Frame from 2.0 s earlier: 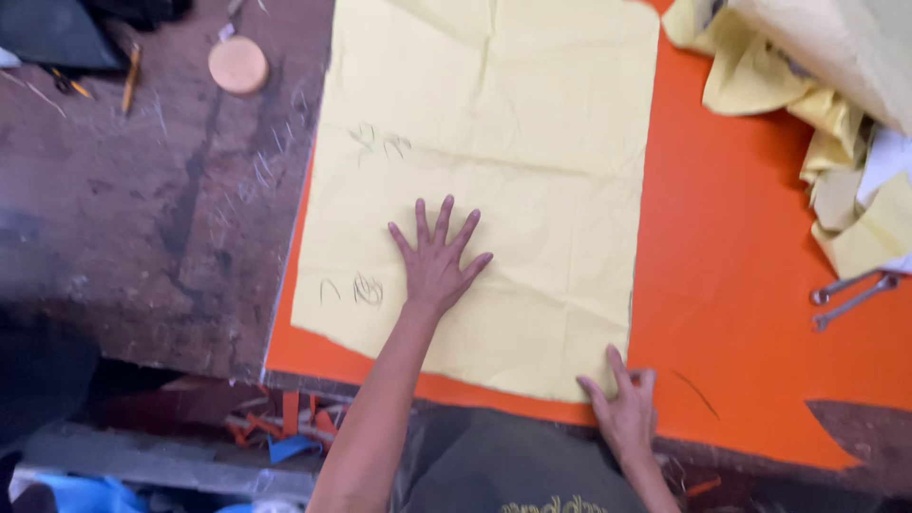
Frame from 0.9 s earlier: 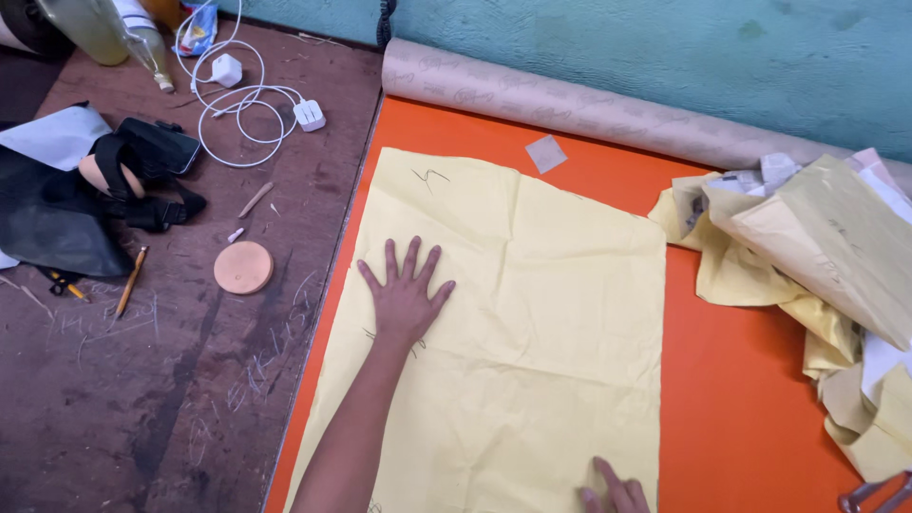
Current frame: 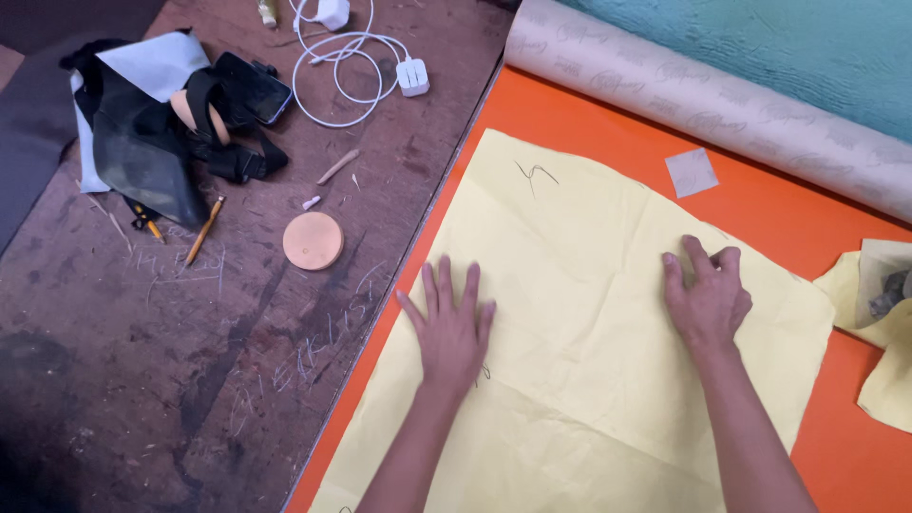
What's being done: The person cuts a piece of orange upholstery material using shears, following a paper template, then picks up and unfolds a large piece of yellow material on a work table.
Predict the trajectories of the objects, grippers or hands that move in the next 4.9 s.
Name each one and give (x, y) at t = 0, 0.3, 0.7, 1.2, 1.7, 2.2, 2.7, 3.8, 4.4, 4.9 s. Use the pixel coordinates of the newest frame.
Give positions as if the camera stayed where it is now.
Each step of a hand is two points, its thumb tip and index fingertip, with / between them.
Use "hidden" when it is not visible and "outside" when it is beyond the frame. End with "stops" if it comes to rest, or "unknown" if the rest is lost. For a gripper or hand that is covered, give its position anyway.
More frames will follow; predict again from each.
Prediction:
large yellow paper template: (567, 416) (567, 416) (567, 416) (567, 416) (595, 369) (570, 366) (561, 355) (511, 387) stops
left hand: (498, 310)/(481, 268) (476, 410)/(447, 364) (457, 411)/(427, 364) (480, 459)/(463, 412) (380, 499)/(360, 455) (369, 502)/(347, 459) (365, 491)/(342, 452) outside/(421, 485) (597, 479)/(603, 422) (663, 259)/(662, 208)
right hand: (668, 258)/(689, 237) (623, 262)/(642, 234) (621, 251)/(638, 224) (500, 235)/(503, 206) (525, 190)/(540, 160) (524, 269)/(536, 242) (565, 183)/(576, 161) outside/(664, 485) outside outside

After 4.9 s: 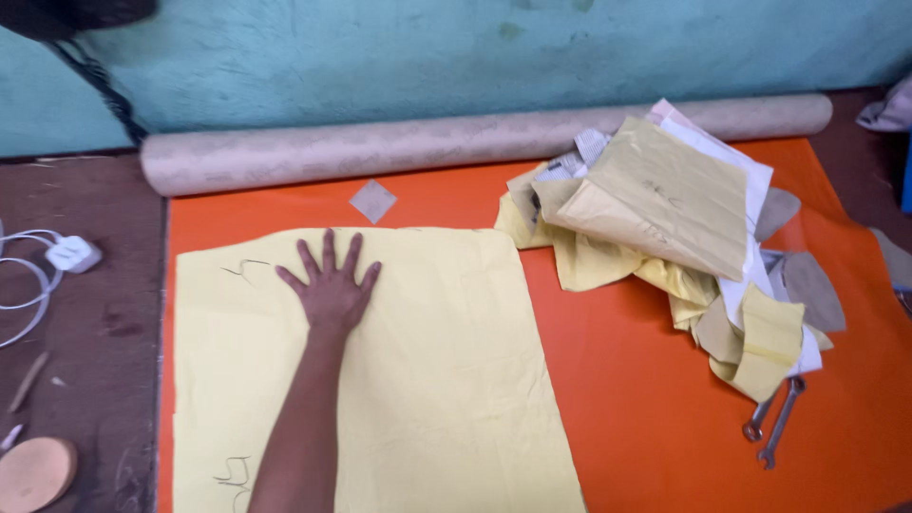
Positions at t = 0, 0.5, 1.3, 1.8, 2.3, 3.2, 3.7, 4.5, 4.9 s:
large yellow paper template: (363, 463) (363, 463) (363, 463) (363, 463) (363, 463) (393, 414) (397, 419) (385, 448) (376, 453)
pile of yellow and white paper patterns: (663, 214) (663, 214) (713, 212) (768, 326) stops
left hand: (377, 268)/(355, 237) (394, 254)/(372, 220) (396, 256)/(373, 224) (400, 256)/(375, 228) unknown
right hand: (501, 507)/(507, 466) outside (587, 225)/(607, 200) (602, 371)/(602, 332) outside outside outside outside outside

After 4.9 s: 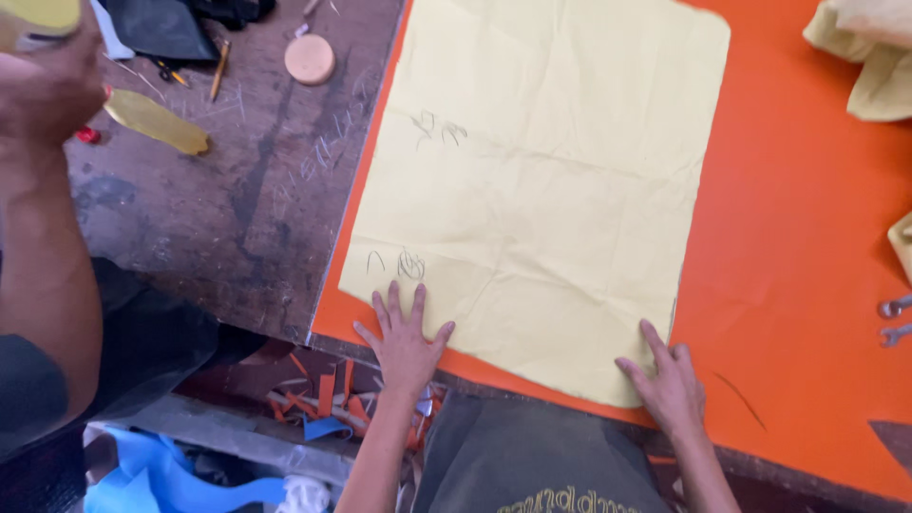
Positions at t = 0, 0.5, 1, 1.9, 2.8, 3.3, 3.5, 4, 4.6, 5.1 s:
large yellow paper template: (533, 157) (535, 159) (537, 153) (528, 155) (525, 158) (525, 158) (525, 158) (542, 130) (608, 168) (533, 197)
left hand: (453, 326)/(421, 286) (495, 283)/(472, 239) (501, 275)/(479, 229) (515, 274)/(503, 234) (446, 261)/(422, 223) (424, 253)/(395, 222) (402, 226)/(361, 195) (405, 208)/(370, 183) (520, 272)/(524, 215) (561, 336)/(543, 286)
right hand: (621, 364)/(649, 325) (620, 366)/(650, 325) (639, 363)/(671, 329) (641, 380)/(673, 341) (546, 292)/(552, 255) (592, 220)/(612, 195) (660, 286)/(688, 269) (651, 356)/(661, 356) (690, 383)/(720, 377) (680, 359)/(737, 356)

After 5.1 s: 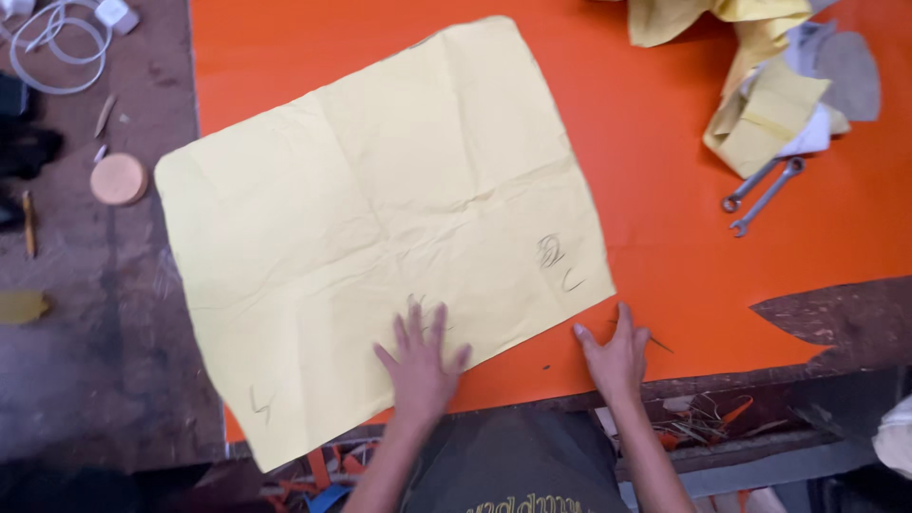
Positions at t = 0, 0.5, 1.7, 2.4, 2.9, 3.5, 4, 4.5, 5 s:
large yellow paper template: (388, 232) (419, 234) (421, 226) (424, 229) (436, 221) (435, 232) (428, 230) stops
left hand: (468, 349)/(436, 307) (439, 342)/(413, 293) (248, 390)/(212, 366) (243, 384)/(202, 362) (413, 343)/(386, 299) (326, 368)/(275, 341) (323, 369)/(270, 343) (456, 318)/(445, 276) (309, 297)/(274, 270)
right hand: (580, 326)/(627, 304) (608, 320)/(633, 312) (615, 338)/(623, 346) (611, 343)/(623, 351) (562, 333)/(589, 290) (563, 339)/(584, 297) (571, 340)/(594, 304) (471, 300)/(474, 269) (605, 275)/(627, 252)

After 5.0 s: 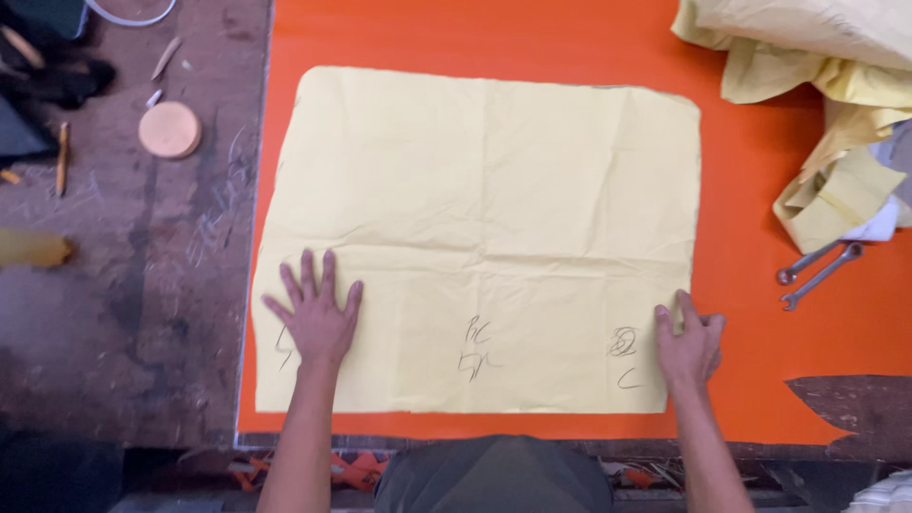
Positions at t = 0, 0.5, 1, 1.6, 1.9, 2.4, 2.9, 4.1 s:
large yellow paper template: (480, 242) (480, 242) (480, 242) (480, 242) (480, 242) (480, 242) (480, 242) (499, 233)
left hand: (361, 287)/(330, 254) (432, 241)/(417, 208) (353, 194)/(326, 167) (341, 165)/(309, 149) (346, 145)/(311, 123) (388, 255)/(354, 230) (361, 320)/(319, 298) (362, 363)/(323, 328)
right hand: (658, 311)/(682, 291) (529, 221)/(535, 199) (620, 120)/(637, 96) (649, 106)/(663, 92) (656, 113)/(669, 105) (634, 180)/(660, 161) (637, 231)/(667, 219) (651, 373)/(679, 344)

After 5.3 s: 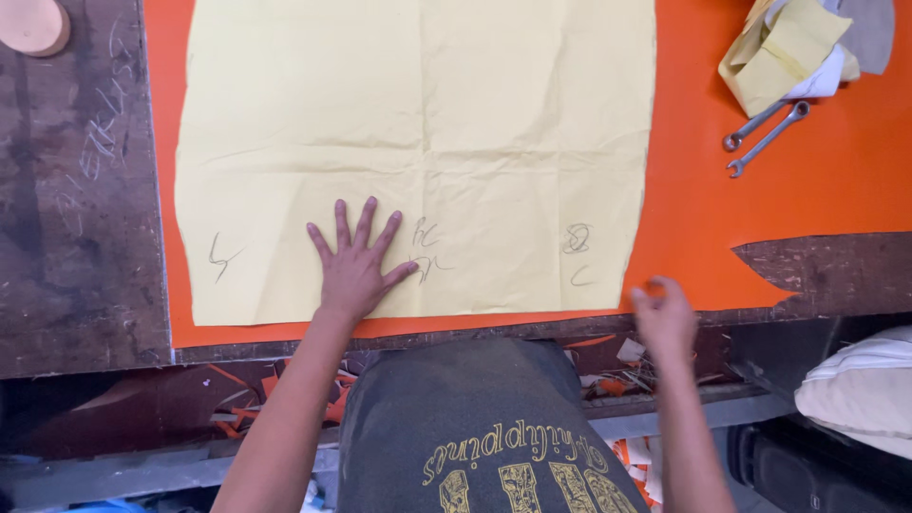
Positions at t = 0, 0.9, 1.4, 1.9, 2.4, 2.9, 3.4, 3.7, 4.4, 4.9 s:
large yellow paper template: (422, 140) (431, 141) (431, 142) (419, 150) (407, 154) (415, 153) stops
left hand: (416, 266)/(397, 213) (358, 294)/(314, 251) (262, 312)/(216, 290) (243, 335)/(196, 318) (237, 322)/(182, 306) (424, 253)/(413, 212) (399, 210)/(379, 169) (374, 188)/(351, 149) (288, 189)/(249, 157) (311, 144)/(282, 106)
right hand: (641, 296)/(661, 285) (621, 278)/(629, 283) (622, 280)/(631, 284) (617, 280)/(625, 284) (615, 272)/(630, 267) (495, 264)/(503, 227) (478, 215)/(487, 180) (521, 175)/(530, 149) (615, 169)/(630, 152) (613, 167)/(626, 151)

